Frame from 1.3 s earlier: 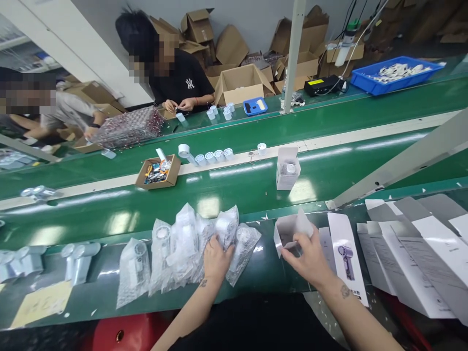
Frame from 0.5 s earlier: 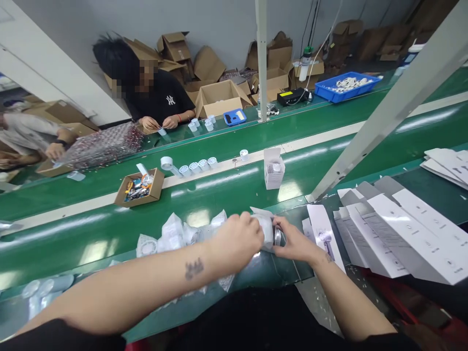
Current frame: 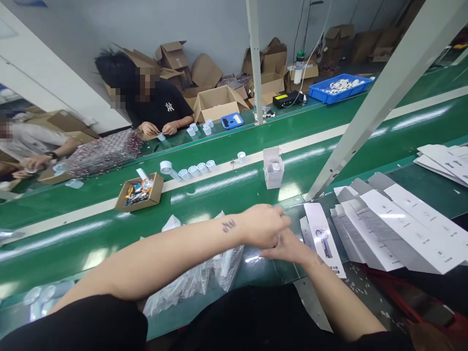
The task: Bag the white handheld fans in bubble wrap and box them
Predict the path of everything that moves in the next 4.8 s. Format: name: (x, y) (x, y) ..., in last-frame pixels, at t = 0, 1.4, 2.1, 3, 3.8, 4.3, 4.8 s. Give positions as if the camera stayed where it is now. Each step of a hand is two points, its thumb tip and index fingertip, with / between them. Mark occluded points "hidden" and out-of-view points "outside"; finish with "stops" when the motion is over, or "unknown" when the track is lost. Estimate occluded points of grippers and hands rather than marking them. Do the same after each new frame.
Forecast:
white fan box: (276, 234) (239, 179) (277, 170) stops
white fan box: (323, 239) (279, 215) (256, 220) (263, 222) (226, 203) (227, 187) (227, 187)
white fan box: hidden hidden hidden hidden (368, 218) (311, 208) (260, 226)
bubble-wrapped white fan: (172, 225) (172, 225) (169, 243) (250, 218) hidden hidden hidden
bubble-wrapped white fan: (229, 266) (229, 266) (229, 266) (229, 266) (229, 266) (229, 266) (231, 254)
left hand: (273, 240)/(278, 234) (230, 189)/(228, 184) (176, 257)/(164, 250) (263, 217)/(262, 211) (232, 211)/(232, 211) (221, 213)/(218, 214) (223, 265)/(223, 254)

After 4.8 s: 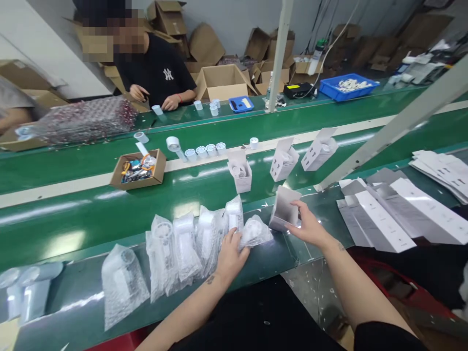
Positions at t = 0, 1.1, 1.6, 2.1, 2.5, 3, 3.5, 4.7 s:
white fan box: (285, 209) (307, 217) (312, 211) (301, 205) (295, 210) (230, 165) (217, 201) (247, 170)
white fan box: hidden hidden hidden hidden (369, 215) (283, 204) (272, 214) (268, 211)
bubble-wrapped white fan: (250, 235) (304, 218) (304, 213) (290, 207) hidden hidden hidden hidden
left hand: (243, 245)/(242, 235) (310, 217)/(311, 203) (299, 235)/(287, 214) (299, 215)/(293, 208) (293, 224)/(296, 222) (228, 171)/(231, 176) (233, 216)/(231, 209) unknown

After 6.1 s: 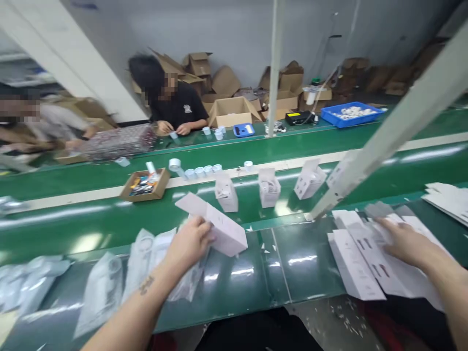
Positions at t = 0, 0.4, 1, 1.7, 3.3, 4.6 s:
white fan box: (216, 226) (186, 196) (218, 195) stops
white fan box: (377, 255) (308, 254) (227, 252) (229, 252) (164, 198) (179, 202)
white fan box: hidden hidden hidden (349, 274) hidden (222, 249)
bubble-wrapped white fan: (140, 261) (140, 263) (140, 266) (151, 261) hidden hidden
bubble-wrapped white fan: hidden hidden (182, 263) (182, 263) (182, 263) (202, 253)
left hand: (209, 233)/(209, 235) (191, 201)/(194, 199) (156, 277)/(153, 266) (147, 284)/(141, 263) (171, 203)/(175, 205) (200, 243)/(203, 234)

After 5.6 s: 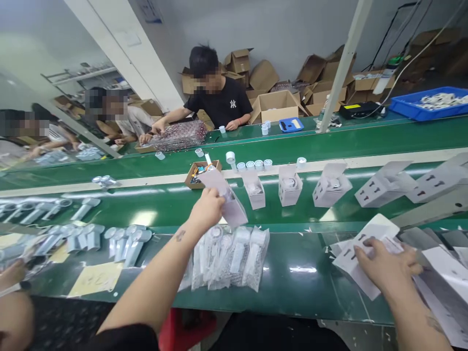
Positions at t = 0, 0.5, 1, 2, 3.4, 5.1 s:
white fan box: (223, 198) (260, 186) stops
white fan box: (366, 252) (305, 235) (283, 238) (298, 248) (209, 191) (225, 187)
white fan box: hidden (370, 249) (370, 249) (370, 249) (352, 248) (292, 237)
bubble-wrapped white fan: (186, 263) (186, 263) (157, 257) (292, 260) hidden hidden
bubble-wrapped white fan: hidden (216, 254) (216, 254) (216, 254) (216, 254) (291, 244)
left hand: (223, 209)/(223, 210) (190, 213)/(189, 210) (172, 260)/(173, 256) (265, 236)/(263, 234) (207, 201)/(207, 203) (285, 260)/(286, 249)
right hand: (355, 241)/(365, 243) (287, 246)/(318, 233) (291, 256)/(290, 240) (296, 256)/(296, 230) (337, 241)/(378, 232) (303, 253)/(298, 234)

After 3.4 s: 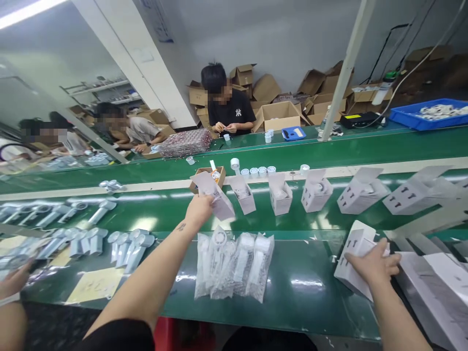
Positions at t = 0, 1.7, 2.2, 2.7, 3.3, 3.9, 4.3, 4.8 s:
white fan box: (214, 195) (230, 192) stops
white fan box: (360, 257) (297, 244) (295, 246) (225, 219) (209, 193) stops
white fan box: hidden hidden outside (442, 295) (289, 248) (287, 251) (320, 256) (305, 247)
bubble-wrapped white fan: (219, 261) (298, 249) hidden hidden hidden hidden hidden hidden
bubble-wrapped white fan: (204, 264) (204, 264) (204, 264) (204, 264) (202, 264) (272, 249) (311, 252) (298, 249)
left hand: (212, 205)/(212, 207) (292, 266)/(293, 254) (303, 282)/(307, 259) (222, 225)/(223, 228) (208, 246)/(198, 242) (253, 258)/(269, 246) (292, 246)/(309, 246) (296, 271)/(300, 249)
right hand: (344, 249)/(386, 241) (310, 260)/(304, 240) (322, 275)/(315, 245) (415, 269)/(409, 244) (293, 264)/(307, 248) (291, 270)/(291, 243) (303, 264)/(300, 236) (310, 264)/(300, 236)

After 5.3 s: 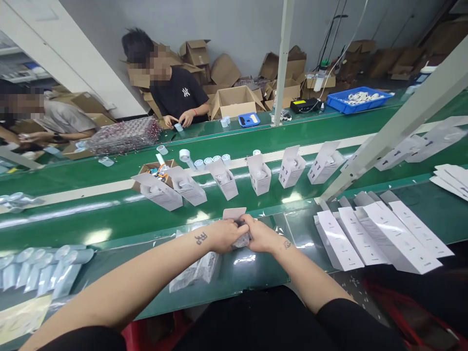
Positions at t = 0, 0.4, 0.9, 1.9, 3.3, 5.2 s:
white fan box: (238, 227) (236, 227) (241, 216) (108, 209) (133, 201) (133, 201)
white fan box: (338, 240) (338, 240) (338, 240) (306, 237) (222, 241) (101, 214)
bubble-wrapped white fan: (174, 257) (174, 257) (174, 257) (174, 257) (182, 263) hidden
left hand: (230, 246)/(244, 234) (230, 245)/(242, 231) (244, 234)/(242, 224) (132, 219)/(123, 213) (157, 287)/(160, 263) (108, 219)/(116, 218)
right hand: (248, 244)/(238, 223) (241, 242)/(239, 228) (249, 226)/(244, 221) (297, 227)/(299, 211) (232, 256)/(228, 230) unknown

